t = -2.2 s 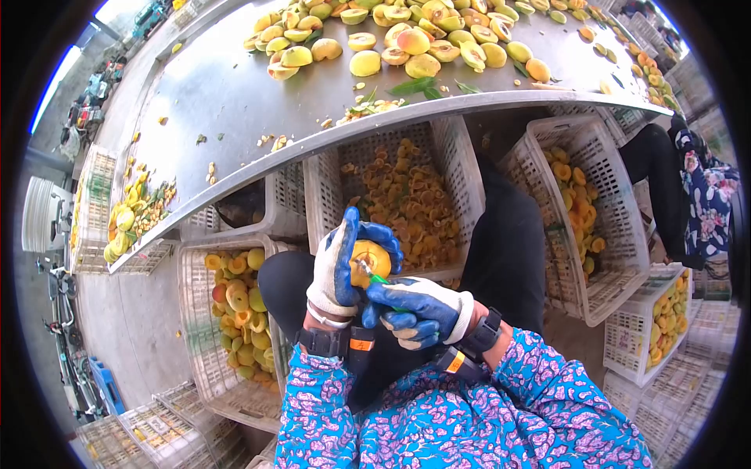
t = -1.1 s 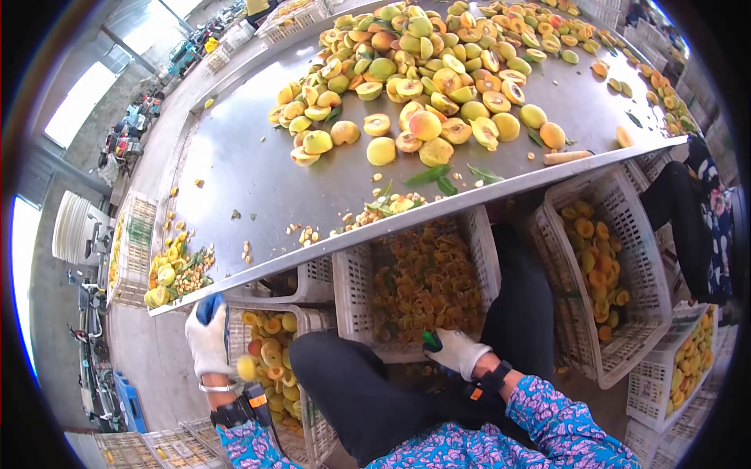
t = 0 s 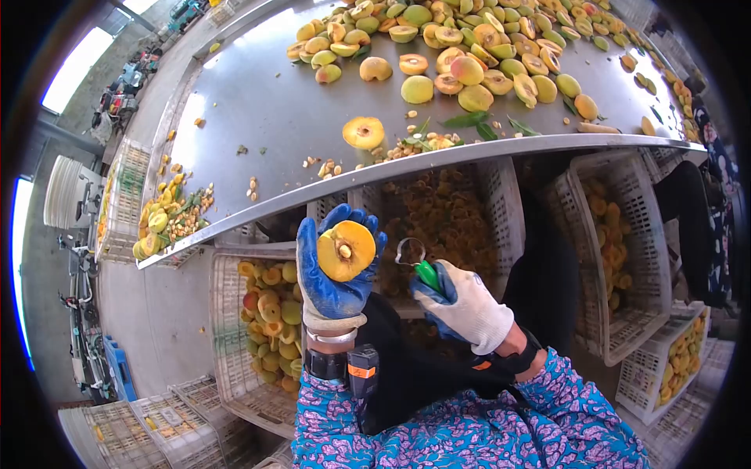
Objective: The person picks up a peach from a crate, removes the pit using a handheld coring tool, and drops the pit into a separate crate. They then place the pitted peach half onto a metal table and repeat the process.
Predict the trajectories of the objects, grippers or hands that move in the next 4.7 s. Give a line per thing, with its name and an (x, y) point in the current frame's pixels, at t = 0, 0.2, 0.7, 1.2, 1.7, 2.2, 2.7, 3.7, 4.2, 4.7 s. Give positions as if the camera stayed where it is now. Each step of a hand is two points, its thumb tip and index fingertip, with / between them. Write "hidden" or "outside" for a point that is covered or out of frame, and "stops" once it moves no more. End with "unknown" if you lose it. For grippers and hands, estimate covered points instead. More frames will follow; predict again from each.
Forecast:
green-handled coring tool: (424, 270) (387, 294) (385, 298) (412, 272) (405, 248) (394, 290) (389, 297) (399, 315) (392, 306) (401, 317)
large yellow peach half: (346, 251) (361, 276) (369, 285) (368, 275) (383, 278) (371, 275) (377, 281) (394, 299) (383, 290) (395, 303)
left hand: (303, 225)/(343, 208) (320, 248)/(360, 234) (333, 253)/(372, 248) (329, 251)/(361, 235) (354, 248)/(390, 241) (333, 251)/(368, 237) (346, 250)/(375, 249) (372, 260)/(396, 271) (357, 253)/(393, 261) (378, 266)/(403, 274)
right hand: (416, 296)/(426, 287) (384, 319)/(399, 302) (378, 322)/(396, 308) (395, 296)/(405, 286) (406, 273)/(410, 250) (386, 312)/(406, 300) (379, 318)/(392, 308) (396, 329)/(391, 351) (392, 320)/(388, 344) (396, 331)/(394, 352)

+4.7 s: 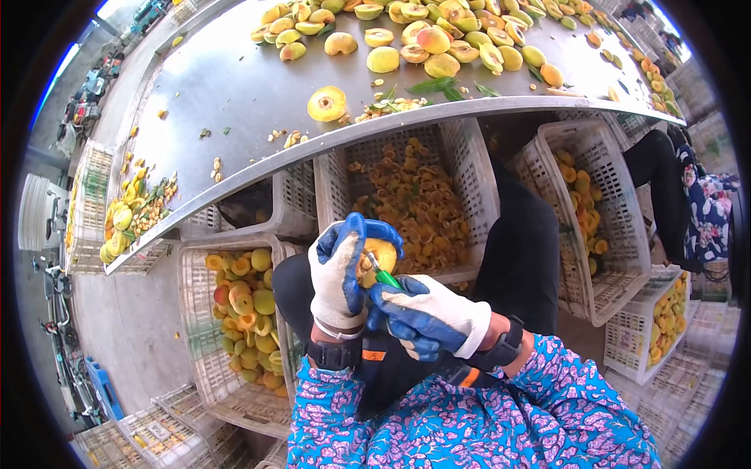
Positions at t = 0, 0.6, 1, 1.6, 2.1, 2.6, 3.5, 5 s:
green-handled coring tool: (384, 278) (388, 287) (392, 286) (391, 291) (396, 276) (430, 246) (432, 251) (378, 276)
large yellow peach half: (377, 260) (379, 274) (384, 274) (382, 278) (383, 246) (299, 249) hidden hidden
round yellow peach half: (326, 103) (326, 103) (326, 103) (326, 103) (326, 103) (326, 103) (325, 87) (354, 262)
left hand: (355, 222)/(381, 231) (376, 224)/(396, 246) (386, 222)/(406, 252) (383, 226)/(404, 253) (364, 202)/(386, 213) (254, 218)/(290, 205) (334, 82)/(322, 86) (304, 230)/(356, 218)
right hand: (381, 293)/(380, 319) (393, 297)/(387, 334) (400, 297)/(390, 333) (399, 301)/(394, 338) (407, 282)/(396, 316) (422, 261)/(433, 265) (429, 258)/(434, 259) (388, 296)/(396, 273)

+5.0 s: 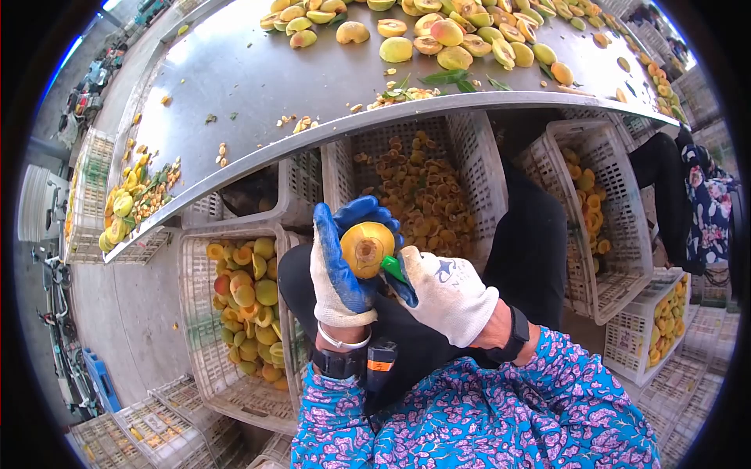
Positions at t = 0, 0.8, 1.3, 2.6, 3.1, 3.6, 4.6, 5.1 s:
green-handled coring tool: (390, 265) (390, 264) (389, 267) (391, 276) (413, 286) (410, 295) (406, 288) (419, 287)
round yellow peach half: (366, 249) (378, 247) (379, 248) (387, 258) (400, 271) (400, 276) (401, 270) (412, 268)
left hand: (316, 214)/(370, 204) (333, 212)/(382, 207) (343, 206)/(384, 216) (371, 213)/(397, 231) (391, 224)/(414, 238) (389, 232)/(417, 234) (388, 220)/(419, 231) (416, 218)/(432, 240)
right hand: (399, 286)/(407, 262) (389, 285)/(402, 273) (386, 287)/(391, 279) (385, 299)/(384, 294) (410, 305)/(405, 325) (411, 316)/(403, 334) (410, 297)/(402, 329) (420, 304)/(420, 329)

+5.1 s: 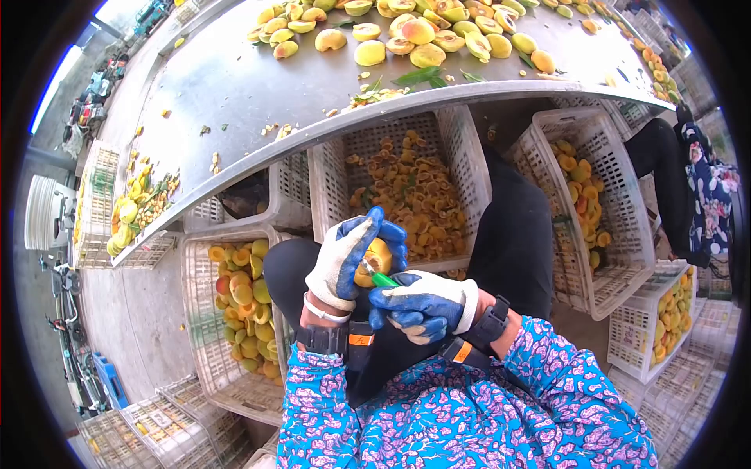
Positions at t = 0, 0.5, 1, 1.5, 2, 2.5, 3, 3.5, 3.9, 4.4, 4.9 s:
green-handled coring tool: (380, 279) (411, 250) (418, 242) (430, 239) (425, 238) (357, 234) (357, 196) (358, 239) (351, 246) stops
round yellow peach half: (373, 261) (363, 243) (212, 283) hidden hidden hidden hidden hidden hidden hidden hidden
yellow-green peach half: (370, 53) (370, 53) (370, 53) (373, 50) (320, 74) (319, 214) (332, 218) (338, 220) (338, 227) (343, 225) (349, 228)
left hand: (376, 214)/(396, 235) (345, 198)/(377, 208) (183, 258)/(197, 246) (377, 53)/(363, 27) (305, 38)/(339, 42) (270, 187)/(310, 168) (284, 199)/(323, 179) (297, 192)/(331, 179) (297, 195)/(331, 189) (307, 193)/(335, 191) (330, 194)/(336, 182)
right hand: (381, 295)/(382, 320) (406, 274)/(415, 269) (418, 251)/(427, 251) (425, 247)/(433, 251) (422, 249)/(434, 246) (356, 257)/(367, 238) (351, 223)/(359, 203) (349, 261)/(369, 248) (345, 268)/(362, 251) (346, 267)/(362, 249) (352, 267)/(359, 250)

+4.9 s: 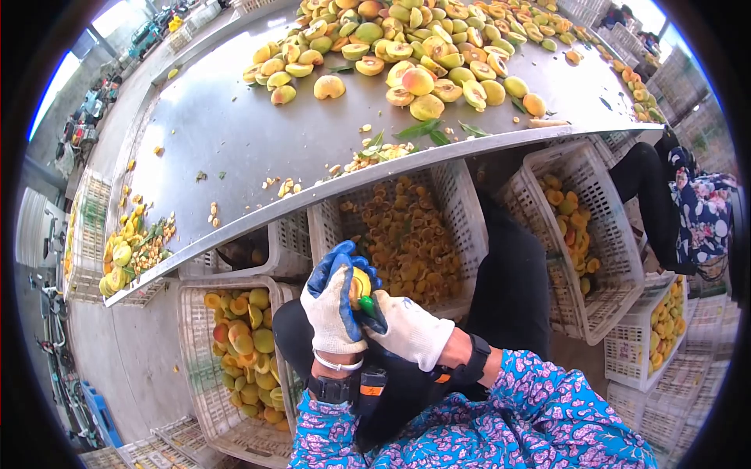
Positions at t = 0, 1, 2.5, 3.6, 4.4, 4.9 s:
green-handled coring tool: (366, 305) (362, 304) (380, 332) (371, 328) (422, 298) (427, 282)
yellow-green peach half: (358, 287) (344, 291) (363, 315) (366, 310) hidden hidden
left hand: (345, 261)/(348, 247) (305, 262)/(343, 255) (340, 276)/(379, 290) (343, 266)/(380, 285) (208, 254)/(195, 240) (352, 88)/(331, 71)
right hand: (365, 326)/(370, 308) (365, 326)/(377, 312) (380, 351)/(379, 371) (381, 331)/(375, 364) (422, 304)/(432, 303) (423, 290)/(430, 279)

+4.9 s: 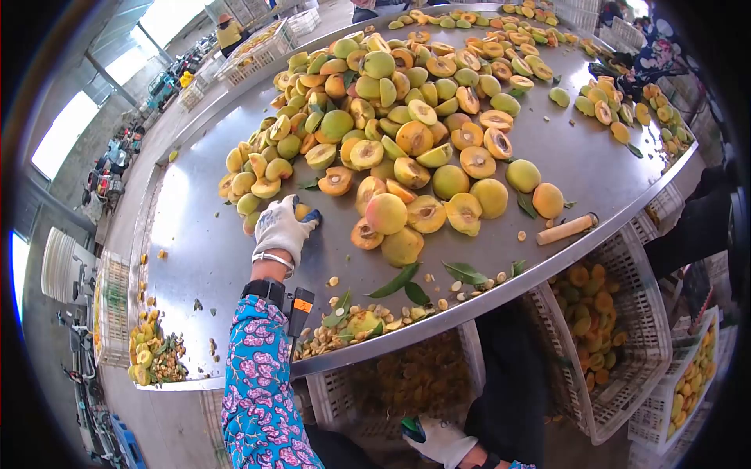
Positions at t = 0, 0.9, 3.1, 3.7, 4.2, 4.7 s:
green-handled coring tool: (410, 424) (329, 464) hidden outside outside outside
orange peach half: (303, 215) (308, 452) hidden (333, 466) (322, 449) (226, 465)
left hand: (316, 221)/(292, 198) (269, 439)/(300, 432) (317, 468)/outside (301, 446)/(329, 464) (284, 431)/(321, 432) (199, 461)/(202, 446)
right hand: (402, 435)/(414, 419) outside/(344, 464) outside outside outside outside

